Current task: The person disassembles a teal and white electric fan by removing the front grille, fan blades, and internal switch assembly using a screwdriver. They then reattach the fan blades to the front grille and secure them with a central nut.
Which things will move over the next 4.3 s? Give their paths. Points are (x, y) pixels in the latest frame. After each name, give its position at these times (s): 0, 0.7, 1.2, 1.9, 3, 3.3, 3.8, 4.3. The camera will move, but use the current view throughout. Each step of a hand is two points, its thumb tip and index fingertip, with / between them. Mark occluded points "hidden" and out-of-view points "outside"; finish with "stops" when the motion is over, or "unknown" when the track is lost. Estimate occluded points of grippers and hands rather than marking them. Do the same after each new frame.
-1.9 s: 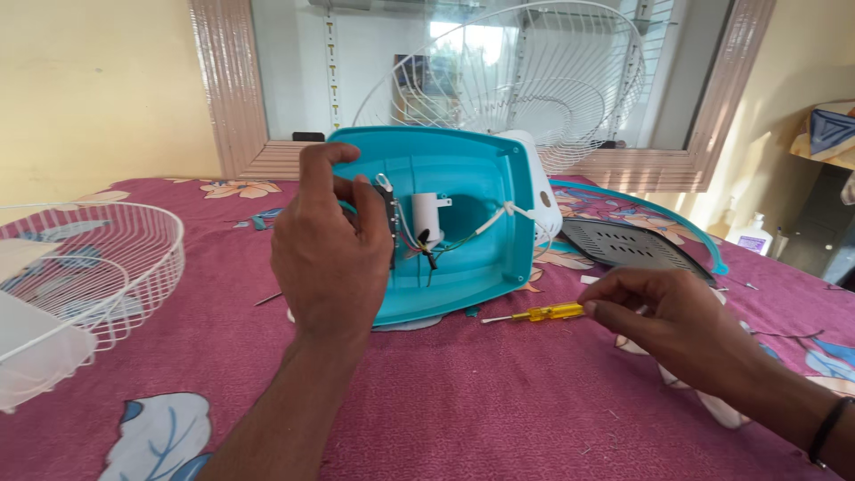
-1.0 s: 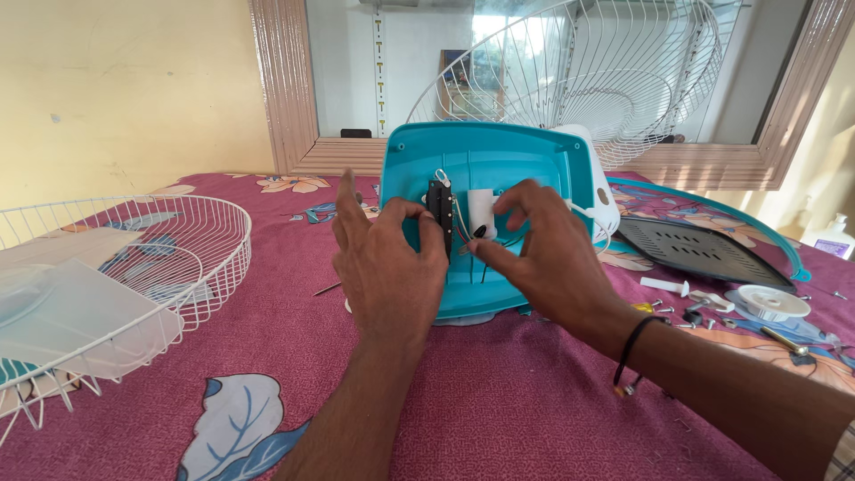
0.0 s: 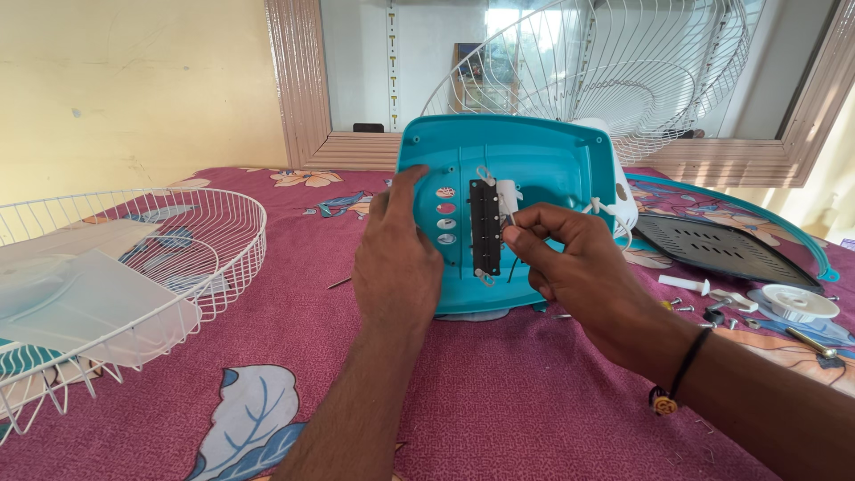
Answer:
black switch assembly: (485, 227) (513, 211) (485, 307) (487, 305) (509, 274) (488, 313) (526, 336) (526, 336)
white cylindrical capacitor: (506, 196) (503, 227) (502, 247) (505, 248) (515, 285) (518, 298) stops
white knotted power cord: (594, 204) (594, 204) (594, 204) (594, 204) (594, 204) (594, 204) (598, 202) (624, 203)
left hand: (416, 226)/(414, 171) (450, 243)/(417, 172) (447, 245)/(415, 173) (450, 244)/(416, 171) (458, 248)/(427, 171) (462, 247)/(429, 171) (457, 247)/(418, 172) (454, 243)/(414, 172)
right hand: (504, 233)/(499, 251) (539, 211)/(538, 234) (499, 296)/(505, 291) (534, 278)/(525, 243) (566, 222)/(551, 227) (528, 238)/(529, 258) (619, 210)/(597, 186) (602, 212)/(589, 200)

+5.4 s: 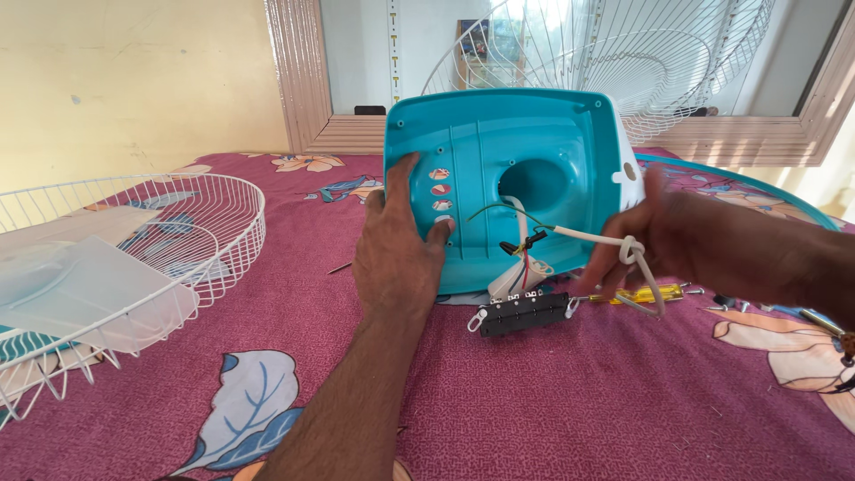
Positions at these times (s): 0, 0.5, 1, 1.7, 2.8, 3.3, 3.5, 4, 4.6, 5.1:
teal and white fan body: (512, 187) (510, 187) (493, 187) (496, 185) (496, 185) (500, 182) (499, 185) (475, 183) (466, 176) (437, 159)
black switch assembly: (524, 314) (524, 314) (524, 314) (524, 314) (524, 314) (535, 318) (531, 309) (472, 287) (456, 278) (414, 251)
white knotted power cord: (629, 249) (630, 234) (630, 234) (622, 223) (654, 222) (654, 222) (654, 222) (590, 225) (541, 234) (482, 223)
left hand: (450, 226)/(406, 153) (447, 225)/(400, 154) (395, 200)/(358, 156) (462, 198)/(449, 202) (541, 229)/(488, 204) (540, 236)/(508, 188) (529, 216)/(504, 177) (466, 182)/(445, 163) (435, 206)/(424, 190) (397, 197)/(391, 187)
right hand: (636, 191)/(606, 272) (613, 234)/(595, 217) (586, 238)/(583, 235) (633, 214)/(623, 230) (633, 188)/(667, 168) (597, 213)/(631, 168) (598, 226)/(611, 169) (598, 206)/(625, 168) (594, 199)/(622, 167) (589, 203)/(618, 167)

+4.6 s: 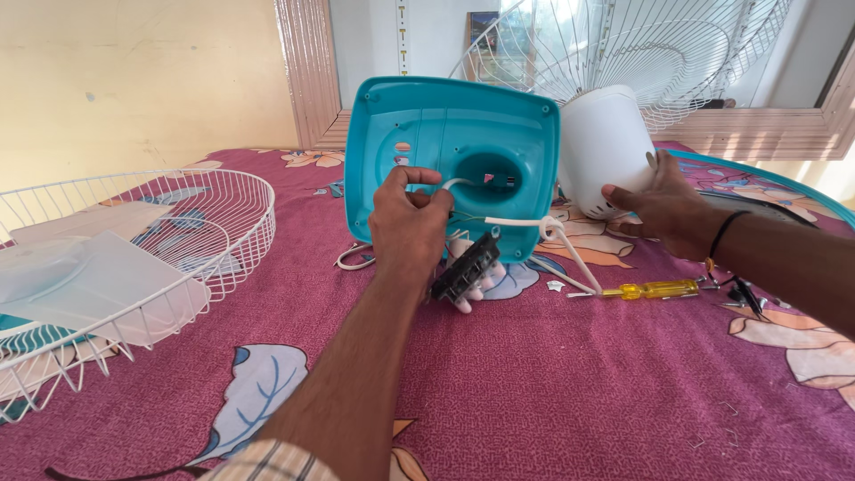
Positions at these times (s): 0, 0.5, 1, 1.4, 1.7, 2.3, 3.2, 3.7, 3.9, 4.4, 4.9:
teal and white fan body: (474, 168) (445, 152) (452, 153) stops
black switch assembly: (465, 269) (423, 243) (446, 260) (457, 268) (457, 271) (472, 265) (474, 249) stops
white knotted power cord: (549, 227) (490, 217) (529, 215) (542, 224) (542, 224) (543, 234) (534, 223) stops
left hand: (444, 199)/(433, 183) (406, 191)/(400, 180) (434, 189)/(417, 188) (433, 184)/(420, 192) (392, 207)/(384, 210) (438, 220)/(424, 220) (403, 219)/(395, 211) (433, 214)/(434, 196) (444, 210)/(440, 185) (460, 212)/(431, 186) (533, 226)/(457, 168)
right hand: (603, 193)/(632, 160) (597, 197)/(628, 160) (612, 206)/(630, 186) (619, 221)/(620, 205) (620, 231)/(614, 225) (522, 244)/(522, 208) (635, 220)/(616, 191) (657, 224)/(636, 223) (644, 240)/(623, 242) (662, 242)/(653, 248) (654, 211)/(695, 172)

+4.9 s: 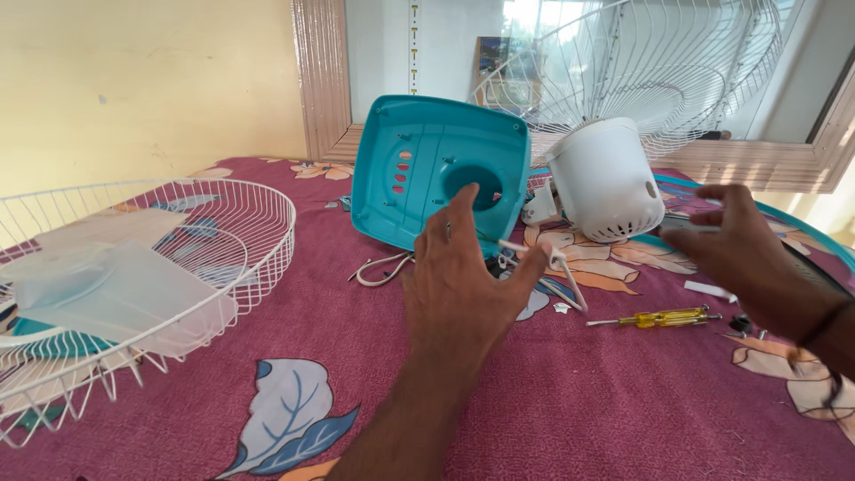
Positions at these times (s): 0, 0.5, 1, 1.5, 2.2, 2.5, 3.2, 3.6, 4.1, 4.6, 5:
teal and white fan body: (464, 174) (464, 174) (452, 164) (431, 160) (434, 168) stops
black switch assembly: (494, 266) hidden hidden hidden (425, 234) (426, 236) stops
white knotted power cord: (553, 257) (513, 262) (505, 257) (471, 235) (461, 236) (475, 227) stops
yellow screwdriver: (661, 318) (661, 318) (661, 318) (661, 318) (661, 318) (678, 334) (688, 277) (682, 279) (697, 286) stops
left hand: (542, 249)/(466, 188) (498, 252)/(459, 222) (486, 243)/(457, 218) (458, 226)/(433, 200) (435, 243)/(401, 193) (477, 254)/(460, 227) (507, 311)/(484, 287) (542, 310)/(510, 260) (522, 291)/(488, 272) (523, 317)/(498, 282) (495, 287)/(473, 248)
right hand: (660, 237)/(701, 199) (623, 237)/(647, 213) (585, 229)/(609, 200) (563, 228)/(586, 195) (627, 298)/(608, 287) (674, 340)/(667, 334) (686, 282)/(700, 272) (675, 293)/(672, 268) (626, 301)/(613, 255) (594, 331)/(566, 280) (522, 308)/(506, 252)

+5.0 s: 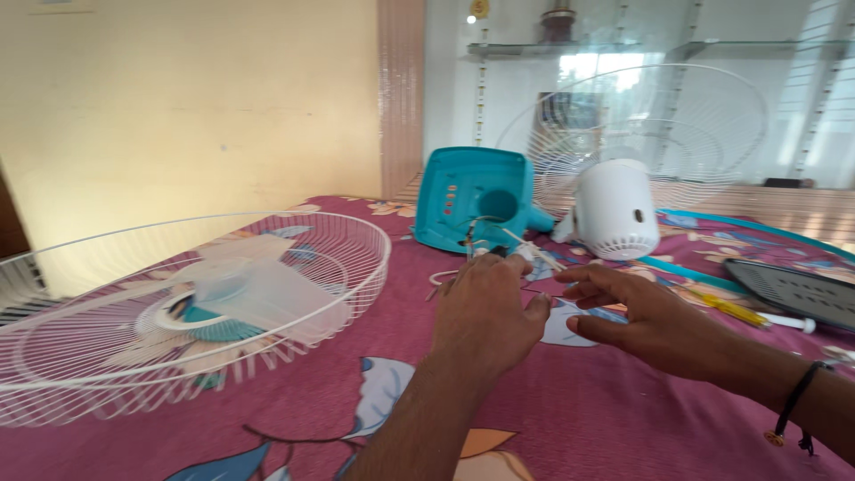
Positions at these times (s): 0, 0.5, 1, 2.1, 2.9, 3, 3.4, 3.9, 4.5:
white wire grille with center ring: (187, 310) (187, 310) (199, 298) (294, 291) (327, 275) (324, 275) (338, 276) (401, 211) (426, 171)
translucent fan blade: (224, 281) (224, 281) (224, 281) (294, 265) (314, 258) (313, 252) (317, 216) (123, 183) (239, 264)
round teal cap: (214, 322) (214, 322) (214, 322) (214, 322) (214, 322) (214, 322) (214, 322) (214, 322) (236, 315)
left hand: (545, 301)/(525, 268) (412, 246)/(398, 222) (325, 345)/(321, 331) (435, 403)/(427, 354) (355, 280)/(277, 273) (351, 286)/(266, 277) (332, 262)/(281, 235) (139, 239)/(76, 216) (225, 294)/(196, 278)
right hand: (568, 321)/(554, 274) (436, 276)/(438, 275) (393, 260)/(397, 282) (452, 301)/(449, 311) (472, 296)/(464, 306) (471, 297)/(459, 307) (490, 288)/(481, 293) (536, 241)/(532, 247) (559, 214)/(547, 222)

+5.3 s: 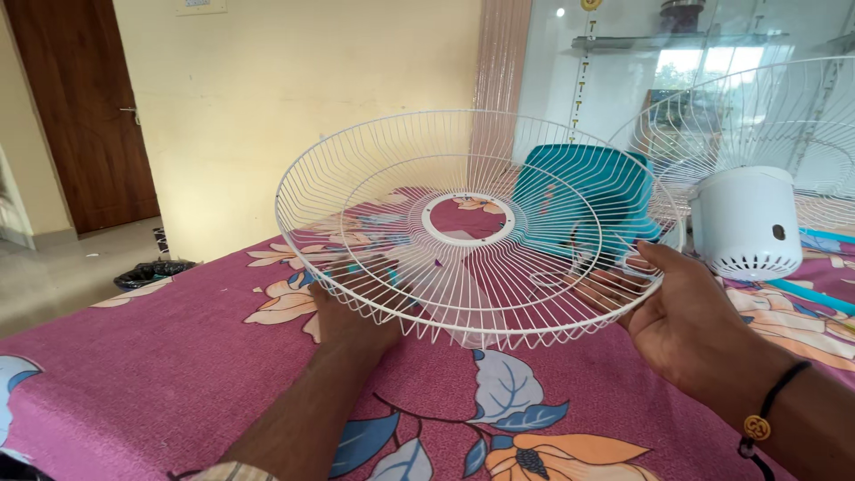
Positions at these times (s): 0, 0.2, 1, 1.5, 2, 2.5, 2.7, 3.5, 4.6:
white wire grille with center ring: (468, 219) (467, 225) (483, 221) (601, 174) (731, 217) (736, 239) (735, 232) (747, 250) (745, 321)
round teal cap: (374, 281) (367, 282) (349, 289) (546, 281) (739, 336) (753, 342) stops
left hand: (401, 298)/(383, 273) (385, 298)/(337, 265) (307, 280)/(265, 263) (476, 245)/(474, 236) (643, 303)/(649, 295) (650, 307)/(651, 299) (645, 306)/(646, 300) (634, 294)/(633, 287) (553, 262)/(560, 259)
right hand: (650, 249)/(646, 261) (651, 254)/(644, 265) (688, 258)/(675, 268) outside/(818, 252) outside outside outside outside outside

